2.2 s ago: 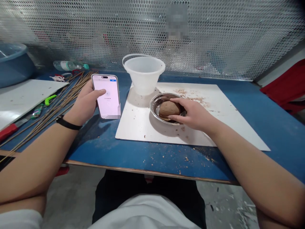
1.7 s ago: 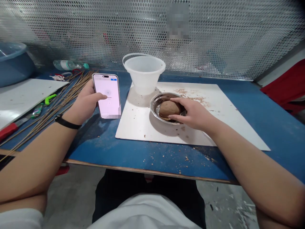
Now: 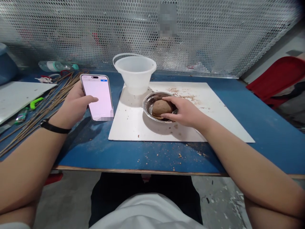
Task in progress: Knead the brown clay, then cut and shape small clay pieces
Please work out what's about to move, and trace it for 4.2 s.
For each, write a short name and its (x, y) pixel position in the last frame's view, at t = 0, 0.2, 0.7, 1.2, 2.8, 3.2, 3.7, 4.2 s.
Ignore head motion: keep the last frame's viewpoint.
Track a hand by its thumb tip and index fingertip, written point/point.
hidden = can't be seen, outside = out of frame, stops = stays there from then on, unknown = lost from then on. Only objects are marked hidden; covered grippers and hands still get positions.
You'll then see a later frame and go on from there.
smartphone: (98, 97) (98, 97) (98, 98) hidden (96, 113) stops
lump of brown clay: (162, 108) (162, 108) (162, 108) (162, 108) (160, 109) (179, 91) (157, 120) (147, 110)
right hand: (162, 115)/(160, 100) (161, 115)/(160, 100) (162, 115)/(160, 100) (162, 115)/(160, 100) (159, 116)/(153, 102) (178, 92)/(179, 82) (151, 131)/(149, 112) (135, 115)/(136, 103)

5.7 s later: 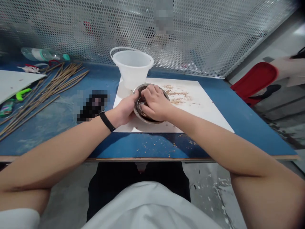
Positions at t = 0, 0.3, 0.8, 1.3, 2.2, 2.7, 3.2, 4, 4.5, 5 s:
lump of brown clay: (146, 102) (148, 102) (145, 104) (146, 105) (147, 103) (151, 95) (149, 103) (144, 102) (148, 104) (143, 103)
left hand: (139, 88)/(147, 93) (136, 88)/(144, 90) (134, 87)/(141, 88) unknown
right hand: (140, 104)/(141, 97) (140, 88)/(147, 90) (137, 97)/(140, 93) (135, 90)/(144, 101) (137, 89)/(140, 94) (146, 101)/(143, 80) (140, 96)/(141, 90) (136, 101)/(136, 94) (140, 112)/(145, 106) (138, 106)/(134, 97)

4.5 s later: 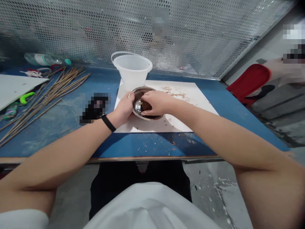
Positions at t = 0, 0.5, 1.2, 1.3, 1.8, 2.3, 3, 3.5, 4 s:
lump of brown clay: (147, 106) (143, 105) (141, 102) (142, 102) (146, 104) (146, 102) (147, 106) (146, 99) hidden
right hand: (140, 113)/(145, 108) (139, 108)/(134, 99) (136, 108)/(140, 100) (141, 110)/(140, 98) (136, 109)/(139, 102) (138, 99)/(146, 96) (140, 97)/(141, 96) (144, 108)/(138, 95) (131, 111)/(135, 95)

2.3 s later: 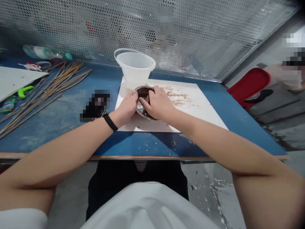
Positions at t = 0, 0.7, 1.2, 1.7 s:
right hand: (140, 98)/(148, 95) (142, 95)/(143, 95) (145, 107)/(140, 93) (133, 109)/(137, 93)

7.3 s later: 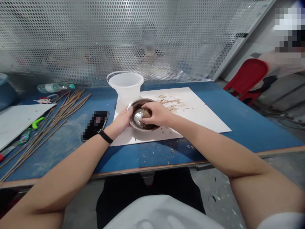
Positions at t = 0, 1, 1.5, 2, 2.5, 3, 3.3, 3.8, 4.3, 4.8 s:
lump of brown clay: (146, 114) (157, 93) (161, 93) (161, 90) (162, 90) (161, 90) (161, 91) (160, 90) (162, 90) (169, 85)
stainless steel bowl: (144, 115) (159, 95) (163, 94) (161, 92) (163, 92) (163, 92) (163, 92) (162, 92) (163, 92) (162, 90)
left hand: (135, 105)/(139, 105) (154, 96)/(156, 94) (157, 99)/(157, 94) (161, 98)/(159, 91) (163, 99)/(163, 90) (163, 98)/(162, 92) (163, 99)/(161, 91) (163, 98)/(160, 91) (162, 98)/(159, 91) (162, 96)/(157, 89)
right hand: (141, 120)/(142, 111) (155, 100)/(154, 91) (160, 98)/(161, 93) (160, 95)/(161, 91) (162, 95)/(161, 91) (163, 92)/(161, 87) (163, 93)/(162, 91) (164, 90)/(162, 90) (164, 91)/(163, 87) (166, 79)/(168, 81)

